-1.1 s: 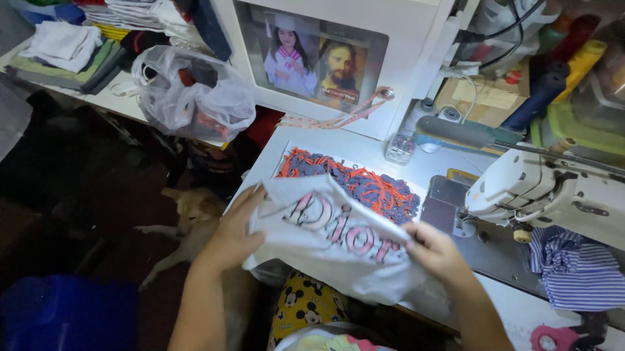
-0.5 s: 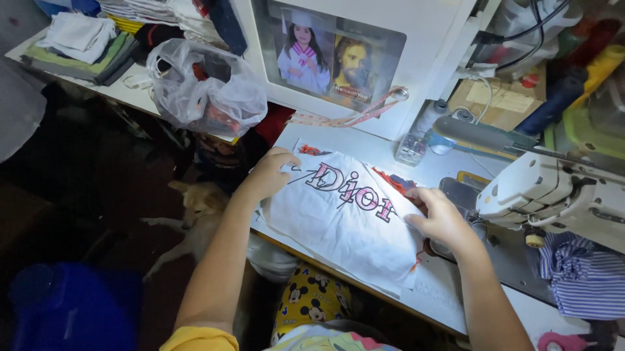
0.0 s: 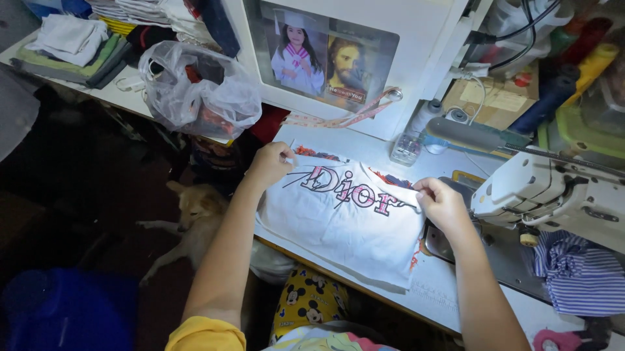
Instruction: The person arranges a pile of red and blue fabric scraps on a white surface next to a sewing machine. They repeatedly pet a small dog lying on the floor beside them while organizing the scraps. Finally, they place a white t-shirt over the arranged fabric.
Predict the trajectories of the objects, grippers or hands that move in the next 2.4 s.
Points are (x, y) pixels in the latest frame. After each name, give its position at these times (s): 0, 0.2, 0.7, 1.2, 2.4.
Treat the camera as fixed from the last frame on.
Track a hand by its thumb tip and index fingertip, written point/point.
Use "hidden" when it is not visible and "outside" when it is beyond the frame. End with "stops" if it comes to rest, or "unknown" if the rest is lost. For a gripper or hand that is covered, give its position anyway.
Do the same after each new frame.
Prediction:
left hand: (286, 167)/(292, 158) (290, 163)/(292, 155) (296, 143)/(295, 147) (316, 155)/(319, 146) (377, 188)/(376, 168)
right hand: (420, 197)/(415, 190) (415, 199)/(414, 193) (426, 188)/(429, 190) (414, 187)/(410, 180) (408, 179)/(405, 169)

